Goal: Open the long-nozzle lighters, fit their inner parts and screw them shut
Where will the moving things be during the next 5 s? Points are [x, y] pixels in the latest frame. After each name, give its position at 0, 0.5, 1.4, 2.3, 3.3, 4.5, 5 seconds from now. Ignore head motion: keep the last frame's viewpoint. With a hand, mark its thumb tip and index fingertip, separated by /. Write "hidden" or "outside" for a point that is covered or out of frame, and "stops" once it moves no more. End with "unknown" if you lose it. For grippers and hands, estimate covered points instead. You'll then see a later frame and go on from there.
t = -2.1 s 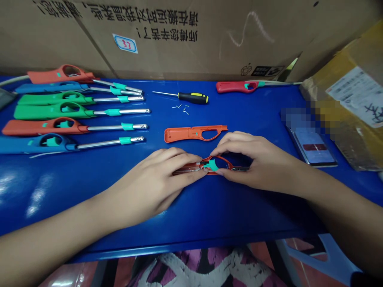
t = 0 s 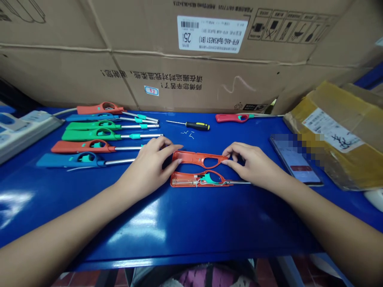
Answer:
orange lighter casing half: [199, 159] [202, 159] [201, 178] [199, 175] [200, 177] [200, 179] [203, 174]
left hand: [180, 158]/[184, 148] [190, 166]/[193, 156] [189, 184]/[195, 177] [187, 182]/[192, 175] [190, 186]/[193, 176] [199, 189]/[202, 179] [195, 186]/[197, 175]
right hand: [224, 160]/[224, 159] [237, 154]/[237, 157] [218, 188]/[211, 175] [214, 185]/[208, 172] [217, 185]/[208, 170] [214, 182]/[208, 179] [221, 174]/[214, 172]

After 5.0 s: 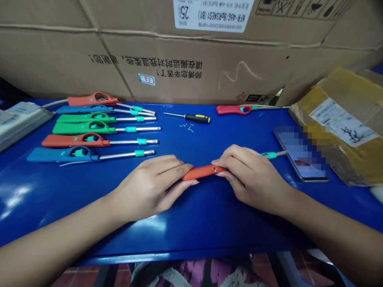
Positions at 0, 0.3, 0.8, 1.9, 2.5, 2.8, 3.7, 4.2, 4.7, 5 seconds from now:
orange long-nozzle lighter body: [202, 172] [203, 165] [204, 170] [202, 174] [197, 171] [199, 172] [199, 168] [200, 170] [200, 156] [201, 162]
orange lighter casing half: [202, 170] [203, 161] [204, 173] [201, 170] [197, 167] [199, 169] [197, 165] [199, 168] [202, 151] hidden
left hand: [193, 183]/[195, 170] [194, 162]/[191, 176] [194, 180]/[200, 164] [191, 179]/[192, 166] [186, 176]/[189, 165] [189, 179]/[191, 168] [196, 170]/[200, 166] [193, 181]/[198, 172] [193, 172]/[194, 157] [192, 171]/[192, 151]
right hand: [221, 170]/[213, 167] [214, 178]/[205, 155] [217, 175]/[208, 162] [222, 170]/[215, 162] [224, 166]/[221, 162] [223, 169]/[218, 164] [220, 170]/[215, 153] [220, 171]/[215, 163] [230, 159]/[232, 161] [228, 162]/[237, 173]

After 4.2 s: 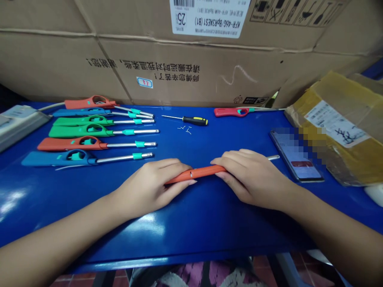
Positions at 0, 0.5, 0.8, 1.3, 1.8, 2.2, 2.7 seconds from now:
orange long-nozzle lighter body: [197, 173] [197, 159] [199, 164] [198, 169] [208, 179] stops
orange lighter casing half: [197, 171] [200, 153] hidden hidden hidden hidden hidden
black and yellow screwdriver: [189, 120] [189, 120] [189, 120] [189, 120] [190, 120] [211, 122] [204, 148]
left hand: [191, 183]/[196, 175] [191, 175]/[191, 160] [190, 174]/[190, 154] [186, 176]/[191, 160] [184, 160]/[191, 151] [182, 127]/[181, 118] [172, 116]/[171, 116]
right hand: [218, 173]/[213, 165] [227, 161]/[229, 163] [226, 164]/[235, 174] [216, 162]/[218, 158] [192, 126]/[192, 118] [215, 125]/[212, 131] [213, 156]/[210, 156]

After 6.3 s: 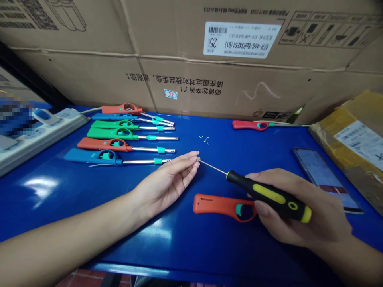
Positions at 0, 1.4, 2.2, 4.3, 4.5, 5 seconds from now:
orange long-nozzle lighter body: [229, 207] [235, 214] [237, 214] [236, 215] stops
black and yellow screwdriver: [251, 187] [265, 181] [265, 191] hidden [261, 203] [260, 204]
small silver screw: [199, 159] [210, 205] [212, 210] hidden [209, 211] [209, 210]
left hand: [192, 161]/[195, 152] [218, 227]/[222, 208] [219, 229]/[225, 205] [215, 223]/[225, 206] [214, 223]/[222, 207] [214, 223]/[221, 207]
right hand: [247, 199]/[247, 185] [271, 183]/[265, 184] [268, 199]/[266, 205] unknown

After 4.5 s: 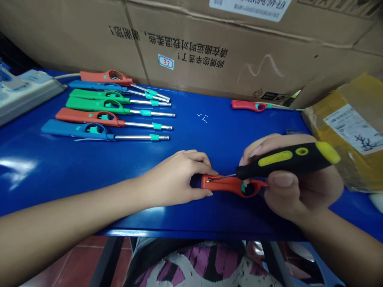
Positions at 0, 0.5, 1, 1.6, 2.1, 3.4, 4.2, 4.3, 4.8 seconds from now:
black and yellow screwdriver: [268, 163] [267, 164] [258, 164] [257, 161] [289, 172] [275, 134] [280, 134] [284, 132] [287, 136]
small silver screw: [208, 182] [208, 181] [207, 183] [206, 183] [206, 185] [217, 175] stops
left hand: [212, 193]/[219, 179] [212, 193]/[218, 179] [212, 194]/[217, 181] [210, 193]/[218, 180] [209, 197]/[218, 180] [222, 179]/[223, 163] [221, 179]/[223, 160] [221, 177]/[222, 158] [220, 178]/[222, 162]
right hand: [255, 176]/[257, 156] [258, 178]/[254, 162] [247, 174]/[246, 163] [242, 166]/[247, 162] [315, 167]/[283, 166] [302, 108]/[273, 123] [309, 109]/[277, 122] [310, 108]/[279, 122] [306, 114]/[282, 127]

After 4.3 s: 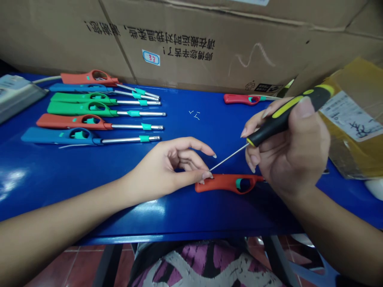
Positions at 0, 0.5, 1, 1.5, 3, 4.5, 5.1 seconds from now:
black and yellow screwdriver: [272, 125] [275, 130] [273, 139] [247, 150] [241, 150] [246, 162] [248, 159]
small silver screw: [209, 171] [210, 173] [205, 180] [196, 186] stops
left hand: [212, 176]/[213, 157] [211, 177]/[213, 161] [209, 197]/[216, 170] [206, 197]/[209, 180] stops
right hand: [298, 97]/[267, 115] [292, 104]/[270, 120] [285, 123]/[264, 135] [248, 150]/[238, 146] [241, 147]/[236, 144] [227, 174]/[235, 164] [236, 165]/[236, 159]

